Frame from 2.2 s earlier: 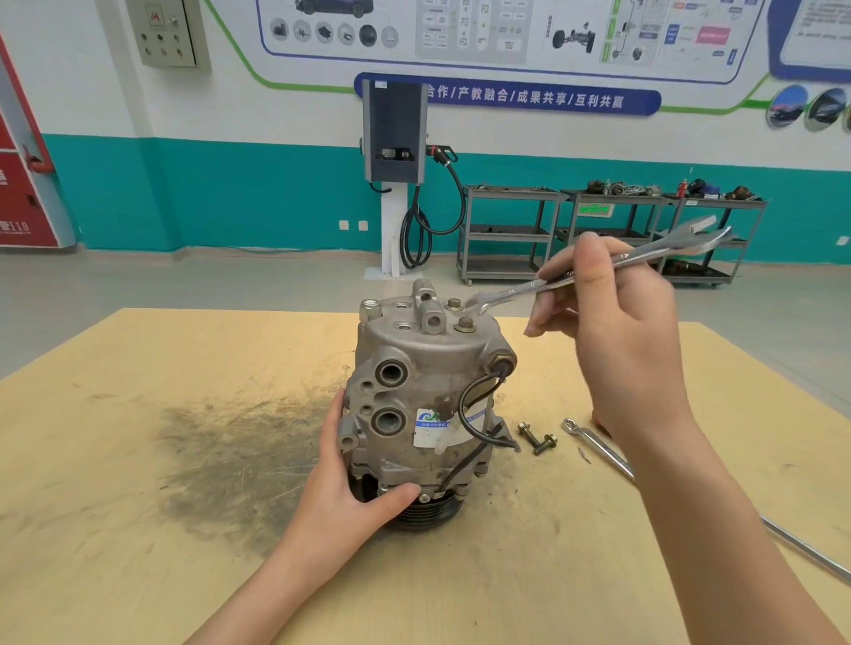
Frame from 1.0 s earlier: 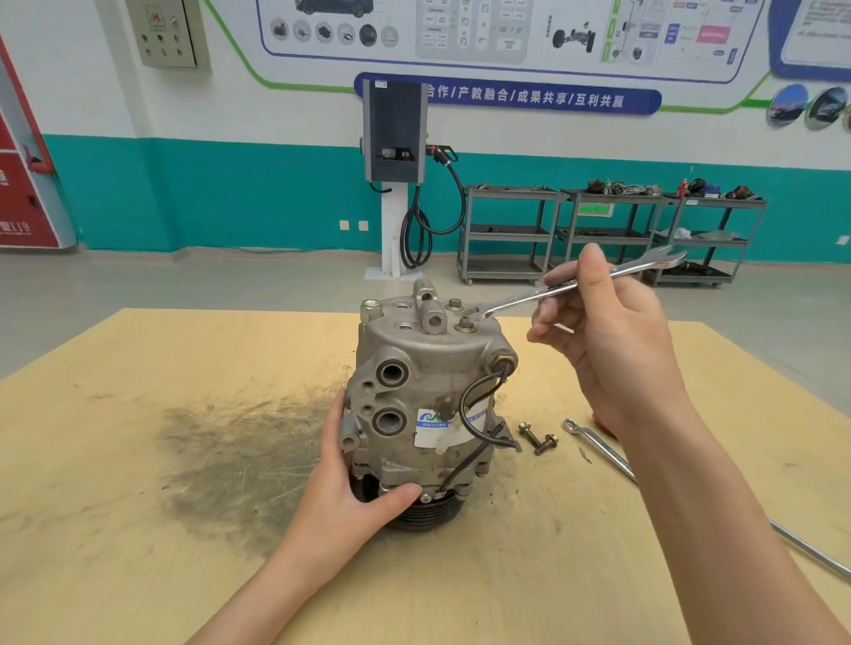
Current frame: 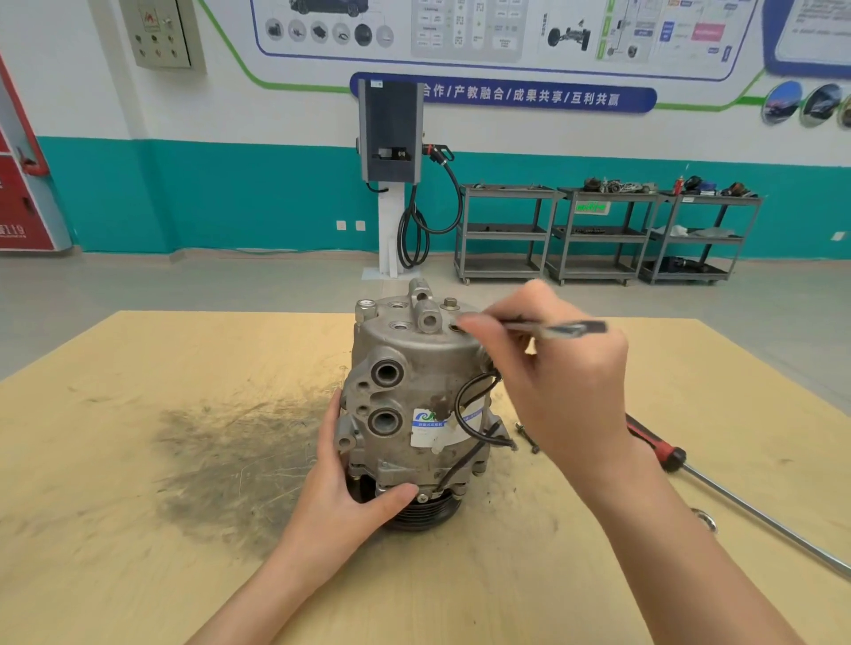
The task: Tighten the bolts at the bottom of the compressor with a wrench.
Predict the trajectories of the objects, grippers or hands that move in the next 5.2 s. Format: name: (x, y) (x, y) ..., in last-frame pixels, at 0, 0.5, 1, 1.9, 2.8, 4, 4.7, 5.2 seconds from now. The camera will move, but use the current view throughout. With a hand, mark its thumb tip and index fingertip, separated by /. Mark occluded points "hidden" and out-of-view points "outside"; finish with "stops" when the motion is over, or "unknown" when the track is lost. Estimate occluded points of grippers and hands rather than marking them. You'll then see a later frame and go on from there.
silver open-end wrench: (529, 327) (567, 285) (571, 291) (569, 286) (559, 296) (563, 298) (572, 298) (578, 290)
right hand: (476, 303)/(492, 325) (568, 251)/(534, 282) (549, 259)/(533, 295) (556, 253)/(532, 292) (570, 261)/(532, 293) (576, 265)/(536, 297) (563, 260)/(531, 302) (574, 252)/(537, 292)

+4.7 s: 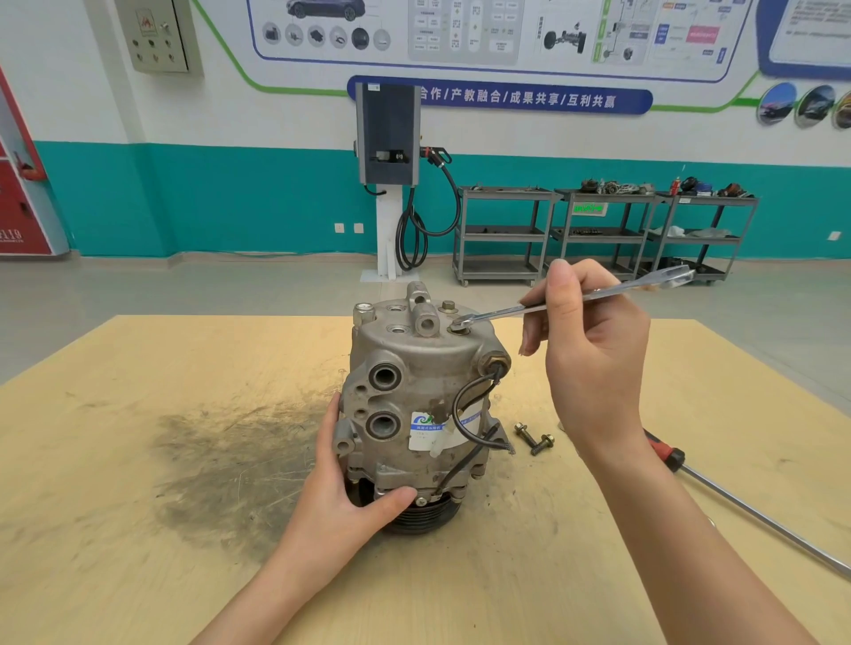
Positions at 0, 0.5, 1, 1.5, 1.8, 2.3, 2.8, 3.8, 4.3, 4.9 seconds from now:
silver open-end wrench: (569, 301) (575, 293) (562, 299) (566, 304) (581, 298) (566, 318) (581, 321) (571, 330) stops
right hand: (560, 263)/(528, 304) (571, 255)/(534, 295) (577, 258)/(533, 297) (581, 264)/(537, 302) (588, 248)/(542, 298) (581, 277)/(545, 312) (582, 275)/(547, 318) (570, 275)/(533, 328) (573, 272)/(532, 325) (578, 281)/(520, 332)

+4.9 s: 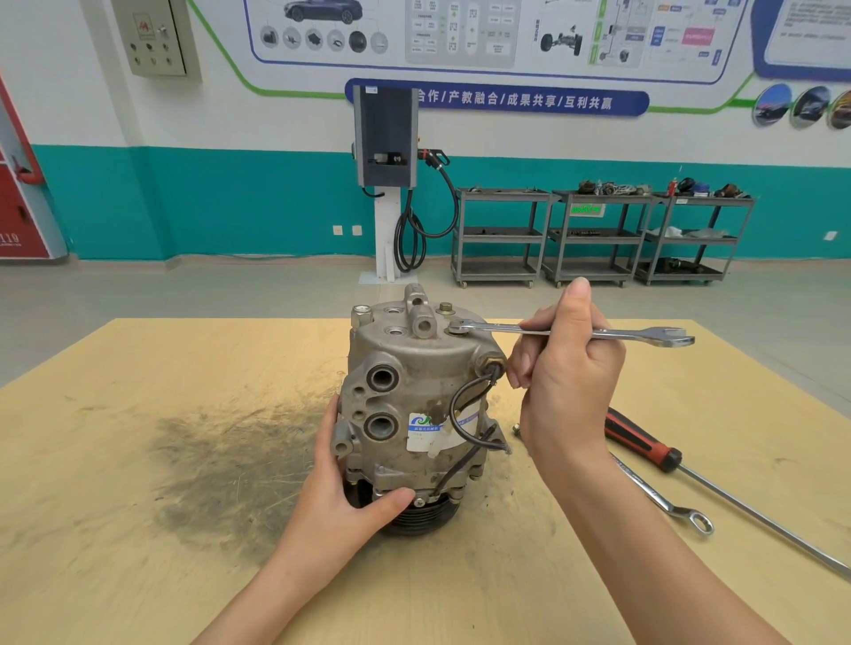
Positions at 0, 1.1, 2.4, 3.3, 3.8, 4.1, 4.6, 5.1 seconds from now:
silver open-end wrench: (566, 332) (566, 338) (566, 337) (553, 345) (563, 343) (559, 340) (564, 328) (566, 338)
right hand: (573, 283)/(516, 333) (561, 288)/(521, 337) (563, 286)/(520, 332) (541, 297)/(500, 335) (568, 301)/(512, 338) (563, 303)/(521, 331) (566, 282)/(513, 327) (551, 288)/(509, 335)

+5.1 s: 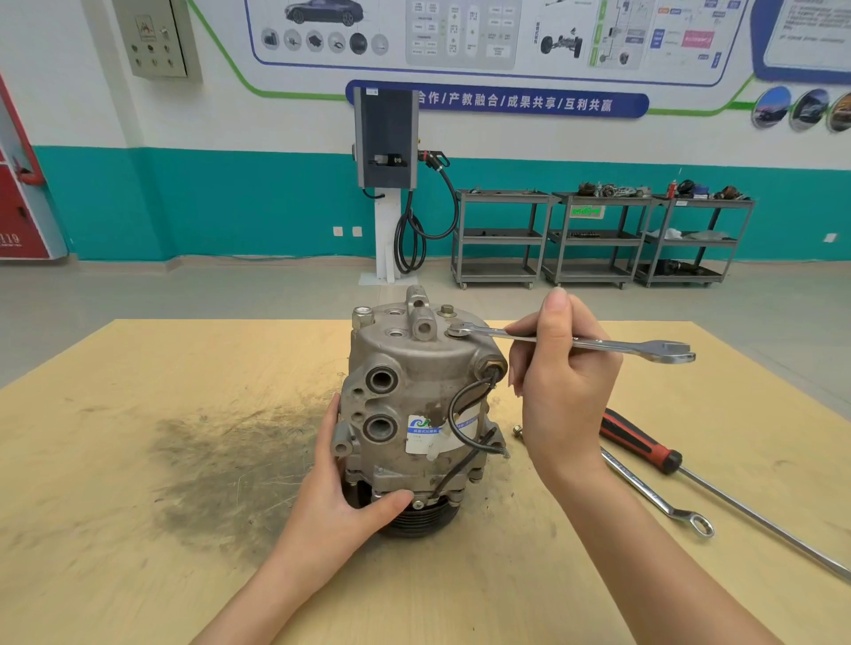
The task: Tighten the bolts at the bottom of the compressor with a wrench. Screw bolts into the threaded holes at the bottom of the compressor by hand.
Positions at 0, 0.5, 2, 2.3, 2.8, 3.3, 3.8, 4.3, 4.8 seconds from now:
silver open-end wrench: (566, 340) (567, 338) (580, 325) (582, 324) (602, 320) (625, 434) (615, 439) (607, 452) (548, 510)
left hand: (408, 501)/(342, 397) (408, 500)/(341, 397) (410, 502)/(338, 397) (410, 501)/(340, 397) (455, 519)/(302, 410) (380, 486)/(307, 407) (416, 542)/(360, 440) (404, 534)/(344, 383) (424, 532)/(323, 376)
right hand: (552, 291)/(509, 338) (563, 287)/(512, 335) (572, 274)/(522, 320) (570, 275)/(523, 319) (575, 276)/(546, 289) (588, 410)/(580, 422) (570, 414)/(559, 411) (576, 439)/(568, 443) (556, 517)/(511, 483)

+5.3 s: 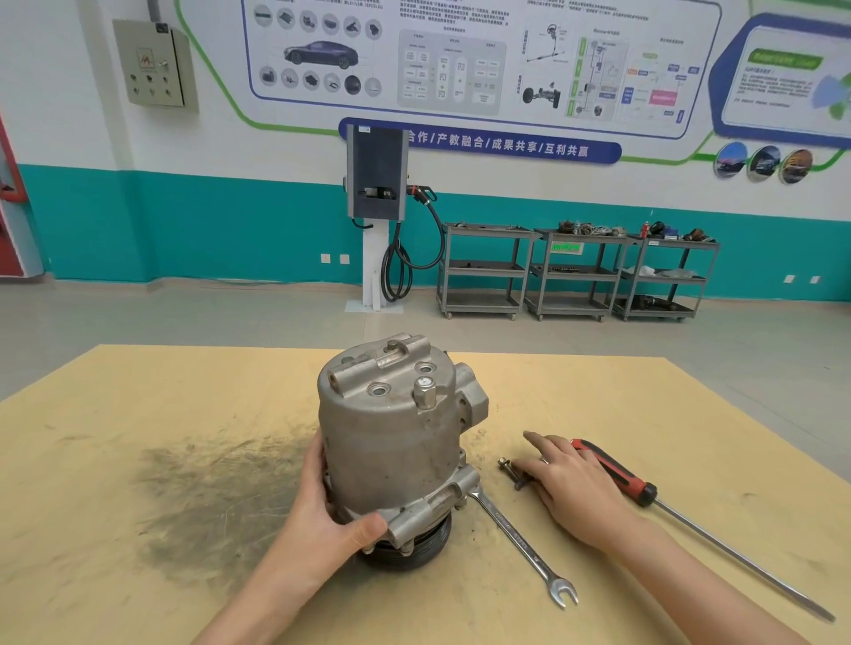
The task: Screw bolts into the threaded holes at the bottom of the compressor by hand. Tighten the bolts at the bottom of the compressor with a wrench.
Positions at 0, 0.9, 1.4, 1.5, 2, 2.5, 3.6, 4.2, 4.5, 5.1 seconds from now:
silver open-end wrench: (521, 543) (521, 543) (521, 543) (521, 543) (521, 543) (517, 542) (522, 357) (495, 352) (527, 291) (506, 331)
brass-colored flange bolt: (524, 480) (436, 334) (423, 362) stops
left hand: (383, 545)/(339, 416) (409, 541)/(333, 419) (409, 539)/(329, 423) (408, 538)/(328, 423) (408, 538)/(327, 425) (408, 540)/(328, 425) (408, 539)/(333, 423) (404, 534)/(323, 426) (404, 532)/(323, 425) (424, 558)/(321, 431)
right hand: (531, 466)/(505, 447) (457, 331)/(441, 314) (460, 367)/(431, 347) (456, 369)/(420, 342) (459, 355)/(447, 350) (503, 528)/(527, 527) (524, 330)/(505, 341) (489, 314)/(478, 285) (494, 314)/(495, 293) (516, 302)/(483, 329)

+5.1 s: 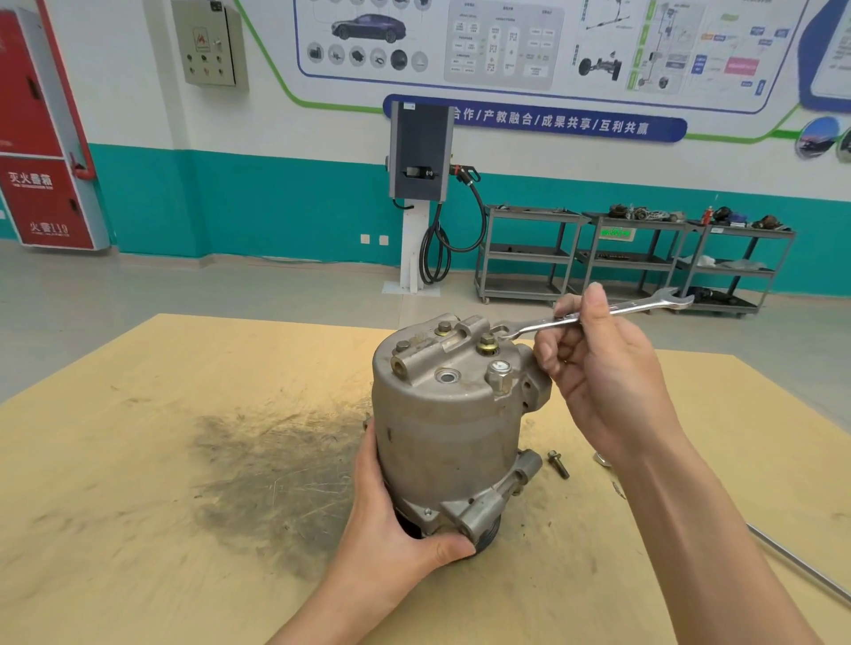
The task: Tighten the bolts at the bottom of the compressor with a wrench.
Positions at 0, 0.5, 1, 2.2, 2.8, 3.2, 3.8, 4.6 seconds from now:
silver open-end wrench: (589, 315) (585, 319) (578, 371) (596, 326) (595, 325) (614, 340) (611, 327) (588, 333)
left hand: (482, 555)/(372, 412) (482, 555)/(375, 413) (488, 549)/(371, 412) (471, 544)/(386, 406) (475, 539)/(389, 406) (473, 537)/(388, 406) stops
right hand: (593, 283)/(553, 312) (583, 288)/(541, 318) (510, 327)/(509, 346) (587, 284)/(546, 316) (597, 282)/(552, 313) (561, 290)/(544, 328) (597, 280)/(554, 314) (591, 289)/(550, 317)

